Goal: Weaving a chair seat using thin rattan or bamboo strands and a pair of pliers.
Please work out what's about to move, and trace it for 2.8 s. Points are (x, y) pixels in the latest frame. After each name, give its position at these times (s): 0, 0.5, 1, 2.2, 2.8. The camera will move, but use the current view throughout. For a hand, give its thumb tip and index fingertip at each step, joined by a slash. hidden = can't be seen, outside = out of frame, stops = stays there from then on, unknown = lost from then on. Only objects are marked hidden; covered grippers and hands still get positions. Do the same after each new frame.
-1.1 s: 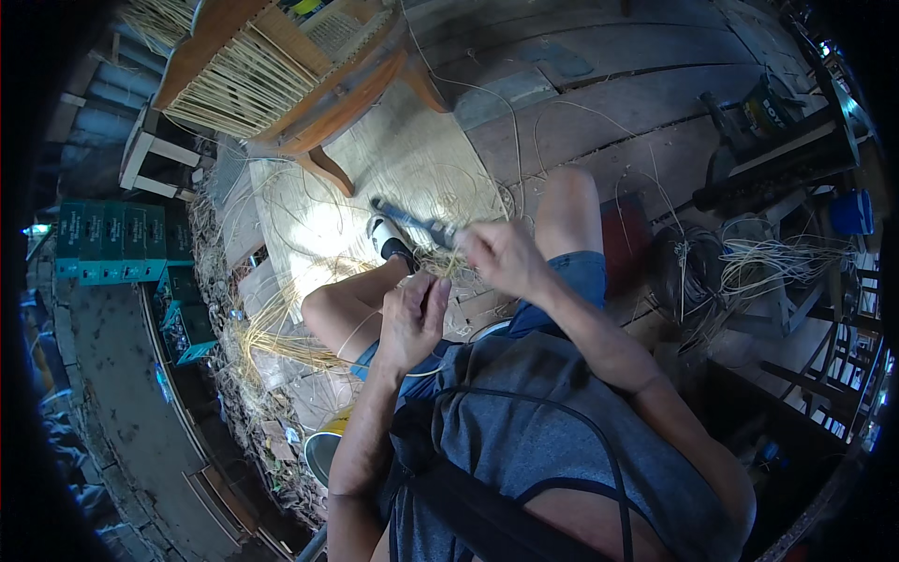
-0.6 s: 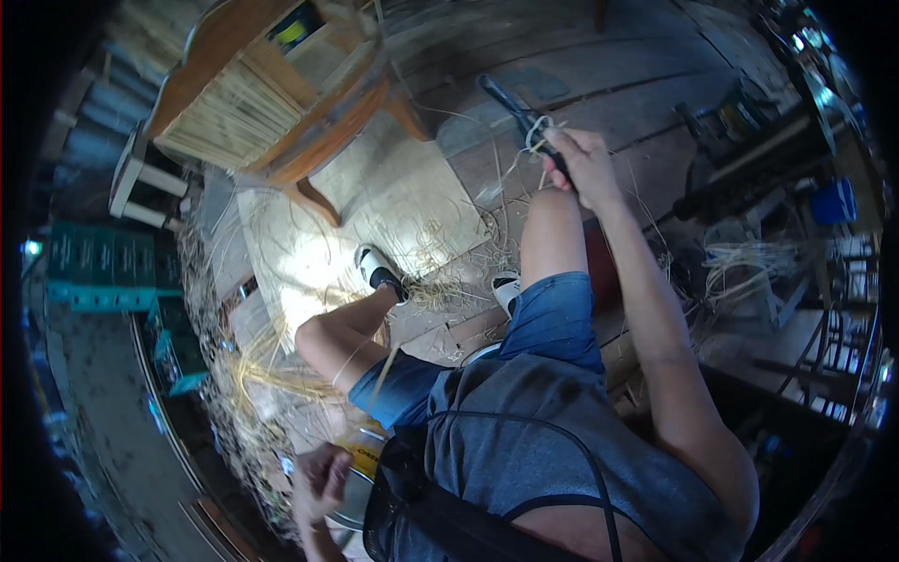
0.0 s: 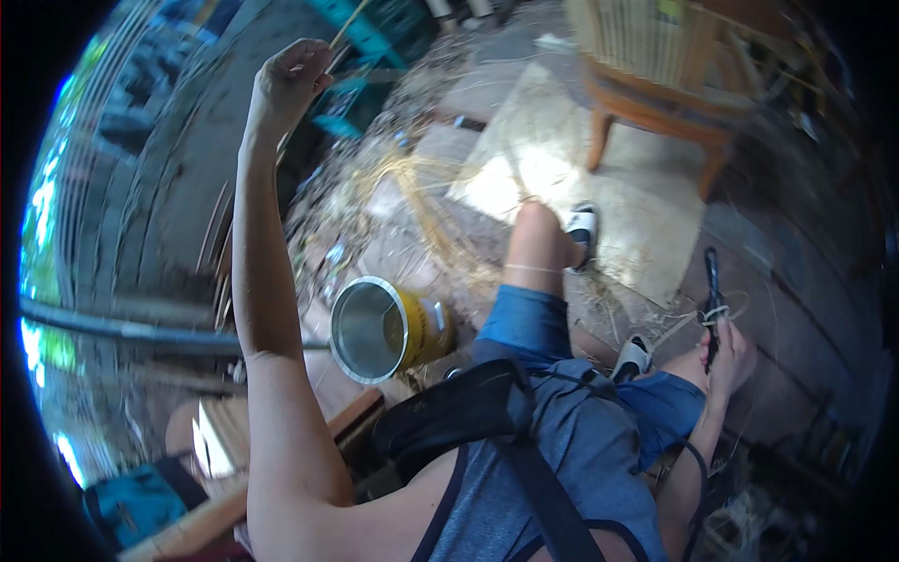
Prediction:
dark-handled knife: (714, 305) (672, 282) (612, 320) (623, 306) (725, 265)
thin rattan strand: (344, 28) (522, 177) (631, 314) (628, 331) (661, 322)
left hand: (330, 64)/(335, 61) (346, 346)/(339, 350) (667, 291)/(666, 291) (622, 334)/(613, 342) (588, 347)/(582, 350)
right hand: (728, 319)/(714, 329) (682, 305)/(677, 307) (622, 336)/(622, 343) (637, 328)/(633, 339) (726, 293)/(708, 305)

